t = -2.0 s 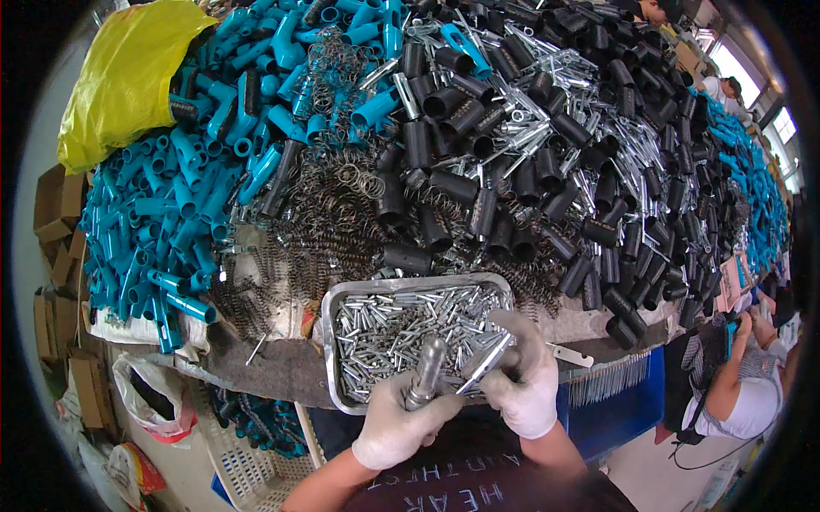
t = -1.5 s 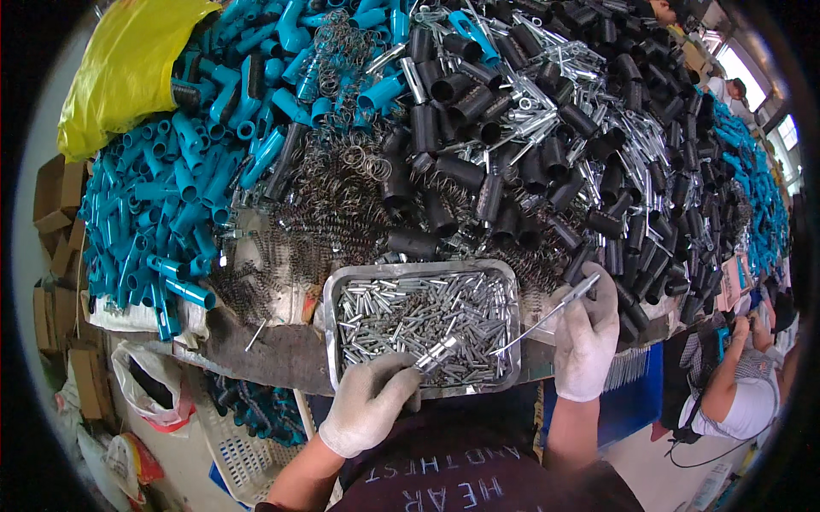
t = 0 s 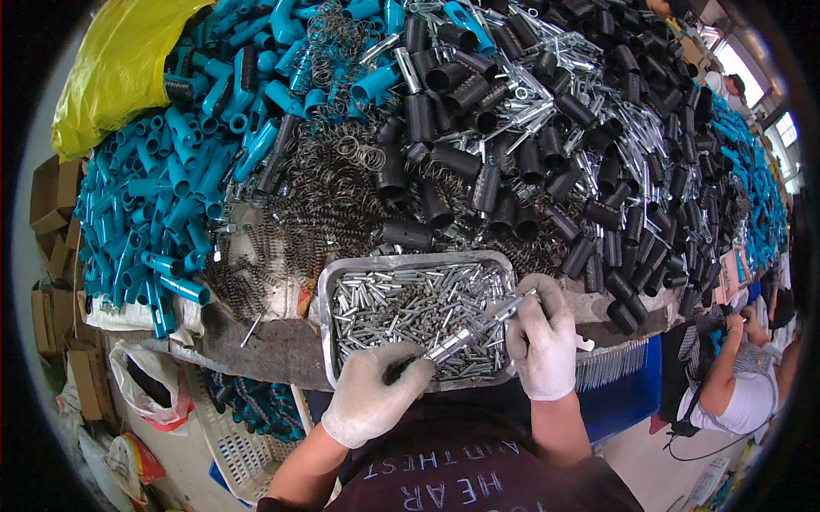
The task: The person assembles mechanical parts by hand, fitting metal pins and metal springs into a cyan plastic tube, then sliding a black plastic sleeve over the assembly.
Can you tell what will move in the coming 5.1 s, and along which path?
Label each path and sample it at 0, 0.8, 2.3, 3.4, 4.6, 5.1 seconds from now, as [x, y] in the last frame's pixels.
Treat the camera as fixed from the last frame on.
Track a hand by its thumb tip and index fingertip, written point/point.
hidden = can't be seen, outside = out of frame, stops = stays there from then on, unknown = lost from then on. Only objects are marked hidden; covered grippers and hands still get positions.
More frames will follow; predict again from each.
cyan slotted plastic tube: hidden hidden hidden [504, 325] [448, 366] [385, 335]
left hand: [425, 365]/[424, 366] [430, 365]/[426, 361] [421, 339]/[421, 334] [410, 342]/[411, 339] [409, 364]/[413, 356] [377, 360]/[379, 336]
right hand: [526, 297]/[521, 291] [526, 297]/[524, 287] [370, 315]/[362, 274] [496, 341]/[465, 318] [473, 354]/[467, 343] [423, 319]/[429, 307]

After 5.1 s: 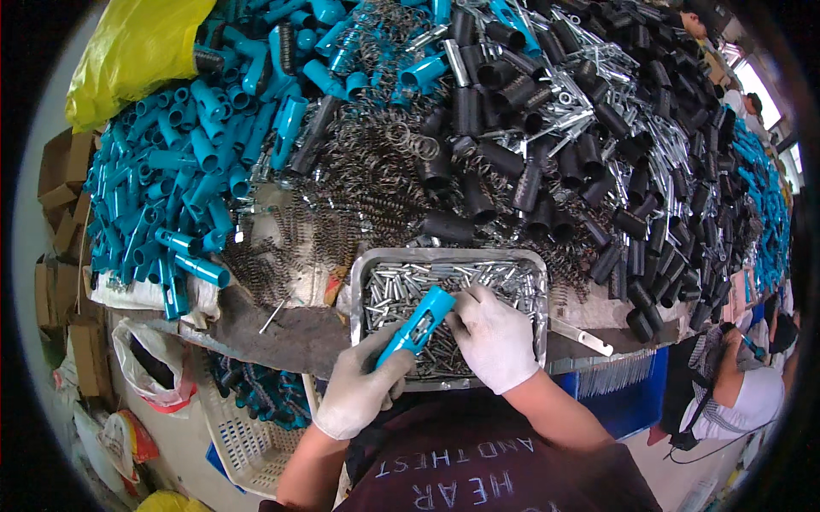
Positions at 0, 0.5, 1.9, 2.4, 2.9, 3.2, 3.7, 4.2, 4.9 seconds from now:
cyan slotted plastic tube: [416, 329] [429, 328] [449, 317] [454, 328] [461, 328] [472, 311] [479, 304] [476, 297] [528, 327]
left hand: [408, 355]/[408, 330] [428, 358]/[415, 327] [440, 355]/[445, 330] [441, 361]/[445, 339] [452, 360]/[456, 333] [467, 343]/[470, 314] [478, 340]/[471, 307] [476, 335]/[461, 300] [520, 365]/[508, 335]
right hand: [454, 315]/[460, 303] [457, 344]/[459, 335] [617, 276]/[628, 260] [624, 187]/[624, 191] [637, 190]/[641, 186] [664, 257]/[665, 238] [521, 344]/[533, 335] [538, 324]/[536, 318] [527, 339]/[513, 321]

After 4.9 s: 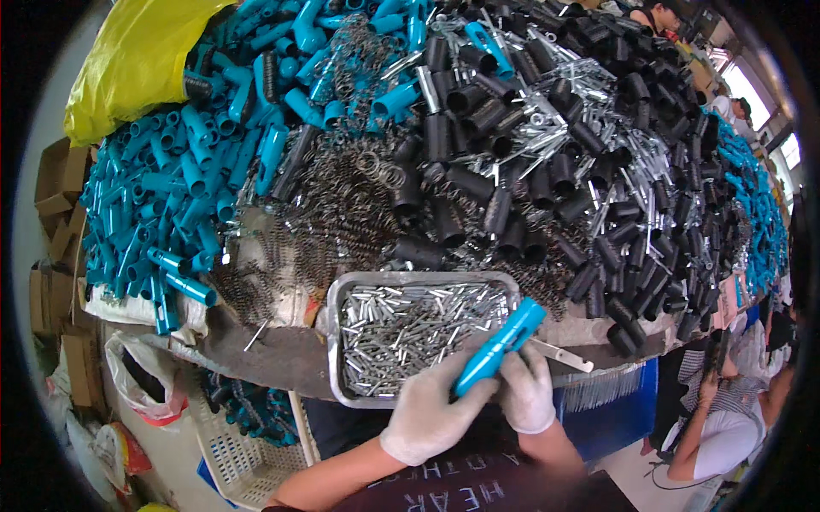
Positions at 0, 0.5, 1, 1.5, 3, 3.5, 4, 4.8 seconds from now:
silver metal valve tube: hidden [516, 399] [500, 416] [482, 421] [493, 438] [499, 434] [515, 422] [510, 423]
cyan slotted plastic tube: [500, 346] [550, 326] [490, 345] [473, 347] [486, 356] [494, 353] [524, 337] [497, 347]
black plastic sleeve: [419, 252] [419, 252] [419, 252] [419, 252] [419, 252] [419, 252] [423, 272] [431, 309]
left hand: [490, 383]/[480, 355] [435, 354]/[441, 343] [434, 333]/[429, 326] [474, 357]/[472, 347] [484, 371]/[467, 370] [483, 367]/[466, 341] [409, 262]/[417, 235] [417, 293]/[418, 283]
right hand: [500, 357]/[486, 341] [572, 319]/[535, 316] [511, 340]/[477, 341] [494, 347]/[461, 338] [504, 349]/[463, 364] [513, 343]/[472, 359] [550, 330]/[506, 338] [517, 347]/[474, 361]

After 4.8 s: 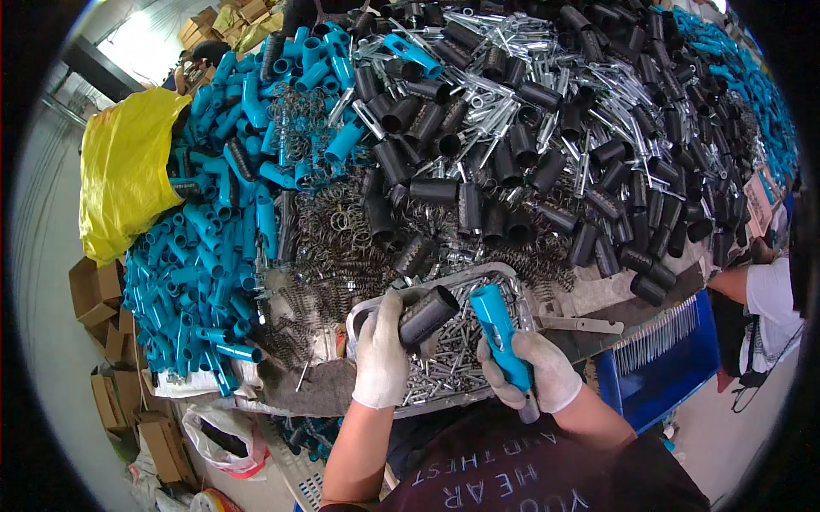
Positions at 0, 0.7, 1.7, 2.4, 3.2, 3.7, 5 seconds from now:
cyan slotted plastic tube: [501, 337] [478, 385] [467, 346] [481, 327] [477, 335] [481, 357] [499, 368]
black plastic sleeve: [428, 316] [439, 366] [464, 344] [480, 325] [475, 332] [482, 357] [479, 346]
cyan angled handle with black grip: [240, 164] [240, 164] [240, 164] [240, 164] [334, 276] [352, 316] [397, 296]
left hand: [409, 306]/[415, 296] [433, 347]/[435, 339] [310, 311]/[294, 279] [271, 178]/[258, 170] [303, 298]/[306, 257] [313, 336]/[331, 297] [259, 321]/[338, 314]
right hand: [518, 333]/[484, 354] [479, 399]/[468, 405] [467, 366]/[459, 343] [474, 352]/[483, 318] [465, 360]/[471, 318] [468, 385]/[472, 334] [480, 361]/[453, 381]

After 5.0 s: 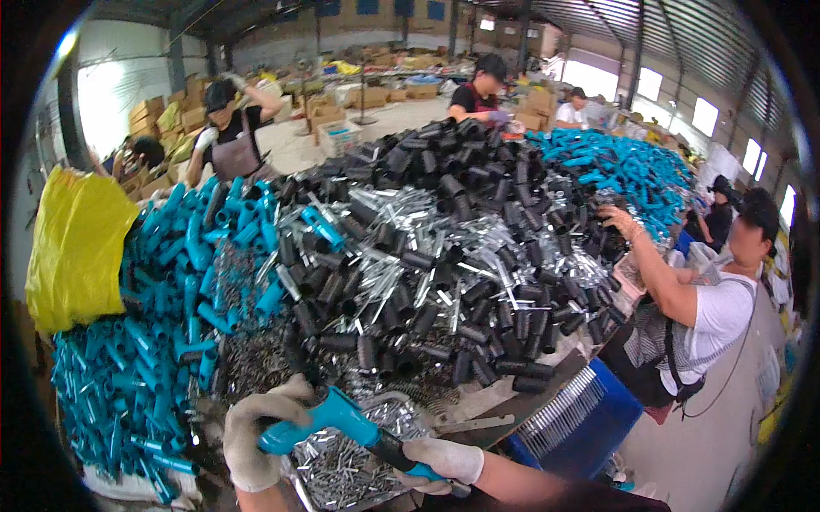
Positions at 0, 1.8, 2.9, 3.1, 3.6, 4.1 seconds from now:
silver metal valve tube: hidden hidden [400, 451] [397, 455] [401, 465] [413, 471]
cyan slotted plastic tube: [413, 463] [399, 465] [450, 430] [451, 431] [453, 432] [471, 438]
black plastic sleeve: [392, 451] [396, 460] [474, 418] [475, 417] [474, 415] [499, 417]
cyan angled handle with black grip: [323, 412] [368, 378] [496, 401] [496, 399] [488, 394] [519, 388]
short metal nozzle fitting: hidden hidden [317, 449] [360, 472] hidden hidden
left hand: [234, 420]/[287, 420] [353, 423]/[341, 361] [313, 458]/[302, 445] [364, 481]/[352, 461] [378, 489]/[366, 480] [382, 486]/[381, 502]
right hand: [395, 460]/[378, 481] [390, 504]/[379, 490] [408, 464]/[392, 445] [410, 462]/[398, 444] [418, 467]/[404, 451] [423, 477]/[412, 460]

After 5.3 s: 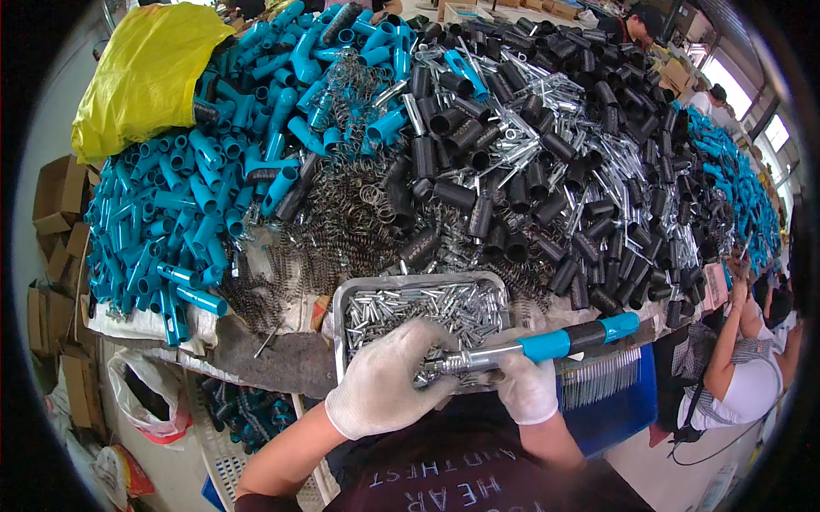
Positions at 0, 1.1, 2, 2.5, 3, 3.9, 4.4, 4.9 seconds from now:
cyan angled handle with black grip: [620, 326] [513, 397] hidden hidden hidden hidden hidden hidden
left hand: [452, 375]/[447, 344] [422, 391]/[431, 373] [364, 349]/[377, 335] [420, 388]/[429, 365] [433, 404]/[434, 374] [441, 379]/[429, 353] [440, 374]/[429, 349] [432, 402]/[429, 371]
right hand: [502, 353]/[493, 339] [510, 416]/[513, 402] [402, 396]/[402, 379] [484, 397]/[483, 378] [522, 395]/[515, 376] [410, 392]/[399, 374] [444, 408]/[433, 392] [475, 401]/[467, 383]

